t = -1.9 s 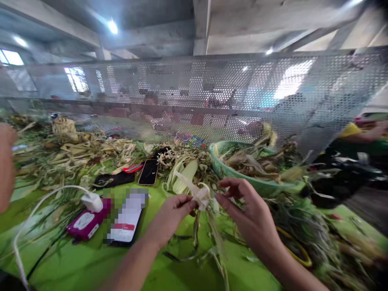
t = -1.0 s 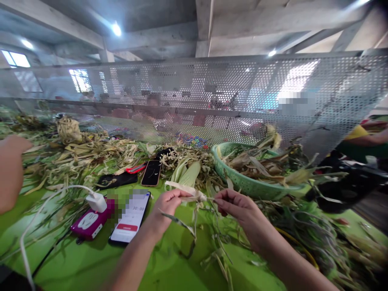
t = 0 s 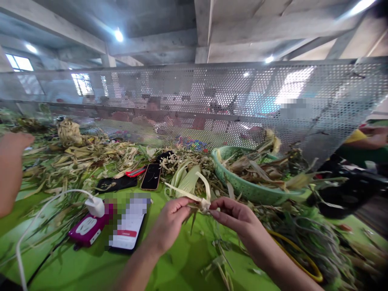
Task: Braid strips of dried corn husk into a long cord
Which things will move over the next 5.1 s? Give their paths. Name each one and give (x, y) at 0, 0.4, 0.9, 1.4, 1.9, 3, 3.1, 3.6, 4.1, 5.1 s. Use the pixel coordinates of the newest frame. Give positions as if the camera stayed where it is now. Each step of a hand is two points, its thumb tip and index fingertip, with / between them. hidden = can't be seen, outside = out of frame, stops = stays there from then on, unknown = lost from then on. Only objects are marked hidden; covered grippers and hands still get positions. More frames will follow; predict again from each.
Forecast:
braided corn husk strips: (204, 205) (206, 207) (206, 208) (209, 212) (208, 211) (202, 211) (202, 211) (207, 209) (204, 210) (202, 213)
left hand: (192, 207)/(200, 201) (204, 212)/(212, 212) (199, 210)/(204, 206) (210, 217)/(215, 213) (209, 214)/(212, 213) (195, 200)/(196, 203) (195, 202)/(198, 204) (203, 216)/(203, 208) (200, 214)/(202, 209) (206, 218)/(210, 213)
right hand: (211, 210)/(210, 212) (207, 214)/(215, 221) (214, 207)/(218, 216) (214, 204)/(217, 213) (214, 200)/(213, 204) (209, 205)/(200, 211) (207, 208)/(201, 211) (207, 212)/(205, 216) (203, 213)/(206, 218) (209, 215)/(206, 213)

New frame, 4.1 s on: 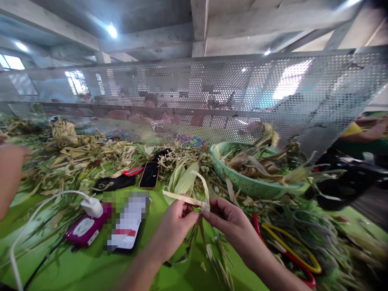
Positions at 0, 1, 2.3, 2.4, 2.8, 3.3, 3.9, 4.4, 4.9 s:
braided corn husk strips: (203, 207) (201, 210) (202, 207) (202, 207) (202, 206) (205, 210) (209, 214) (214, 224) (202, 205)
left hand: (199, 212)/(201, 206) (205, 216)/(209, 210) (203, 208)/(202, 210) (203, 207)/(204, 211) (202, 206)/(205, 207) (210, 212)/(209, 215) (213, 221)/(215, 225) (225, 234)/(219, 239) (202, 209)/(204, 205)
right hand: (202, 210)/(206, 215) (208, 212)/(205, 210) (205, 209)/(208, 215) (205, 209)/(207, 215) (206, 209)/(209, 216) (211, 204)/(211, 207) (211, 207)/(209, 207) (208, 208)/(210, 211) (208, 207)/(209, 210)

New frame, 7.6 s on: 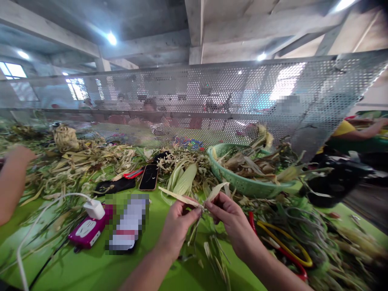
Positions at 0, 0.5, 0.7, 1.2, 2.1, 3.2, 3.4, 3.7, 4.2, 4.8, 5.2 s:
left hand: (202, 207)/(199, 205) (198, 205)/(199, 201) (198, 204)/(199, 204) (200, 209)/(200, 207) (201, 208)/(200, 210) (193, 219)/(200, 220) (197, 215)/(202, 219) (197, 205)/(199, 209) (198, 206)/(203, 206) (195, 202)/(195, 197) (195, 201)/(197, 198)
right hand: (206, 201)/(209, 206) (201, 205)/(203, 205) (201, 206)/(206, 208) (204, 204)/(207, 204) (200, 209)/(201, 205) (203, 212)/(201, 212) (203, 207)/(202, 207) (201, 205)/(201, 201) (201, 202)/(201, 206) (201, 198)/(202, 209) (203, 198)/(202, 208)

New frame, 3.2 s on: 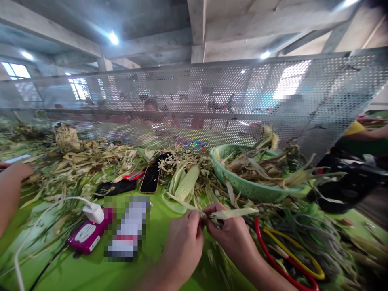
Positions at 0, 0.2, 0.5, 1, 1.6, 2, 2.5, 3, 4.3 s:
braided corn husk strips: (204, 216) (203, 212) (202, 208) (200, 210) (199, 209) (200, 208) (200, 216) (202, 215) (201, 212)
left hand: (195, 225)/(203, 226) (200, 221)/(205, 226) (200, 211)/(202, 214) (201, 211)/(206, 212) (198, 208)/(198, 202) (198, 207)/(200, 203) (200, 212)/(199, 211) (200, 211)/(196, 213) (201, 214)/(200, 214)
right hand: (207, 217)/(204, 217) (206, 213)/(205, 213) (204, 210)/(204, 206) (205, 207)/(204, 212) (204, 203)/(206, 215) (206, 204)/(205, 214) (206, 210)/(204, 223) (209, 210)/(206, 220) (204, 212)/(203, 217)

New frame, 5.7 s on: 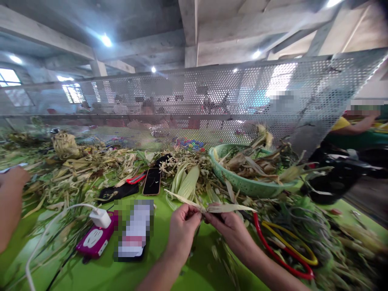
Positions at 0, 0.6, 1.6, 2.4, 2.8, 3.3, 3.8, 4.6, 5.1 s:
braided corn husk strips: (203, 211) (205, 209) (206, 212) (199, 207) (199, 206) (186, 202) (191, 207) (204, 212) (196, 211)
left hand: (203, 211)/(203, 214) (205, 210)/(206, 211) (207, 215)/(208, 213) (201, 206)/(203, 204) (198, 204)/(199, 203) (188, 197)/(190, 196) (198, 204)/(198, 203) (208, 213)/(205, 212) (200, 213)/(199, 215)
right hand: (206, 212)/(207, 222) (211, 207)/(208, 218) (210, 207)/(208, 208) (201, 212)/(195, 212) (199, 219)/(201, 218) (200, 225)/(196, 216) (196, 237)/(185, 235) (211, 207)/(212, 211) (208, 219)/(202, 219)

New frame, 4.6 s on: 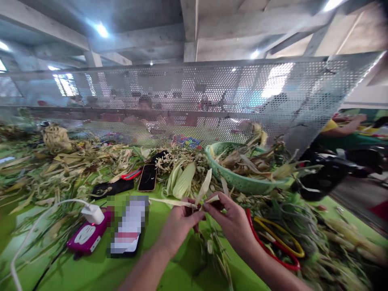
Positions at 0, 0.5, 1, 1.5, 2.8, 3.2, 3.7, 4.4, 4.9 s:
braided corn husk strips: (199, 208) (191, 206) (193, 206) (196, 207) (201, 210) (200, 207) (193, 202) (199, 210) (201, 212)
left hand: (203, 209)/(200, 208) (195, 208)/(194, 210) unknown
right hand: (206, 203)/(207, 207) (203, 214)/(197, 214) (208, 205)/(201, 197) (201, 206)/(197, 206) (206, 202)/(209, 205) (206, 201)/(207, 205) (200, 208)/(202, 205) (202, 208)/(205, 209) (207, 202)/(205, 200)

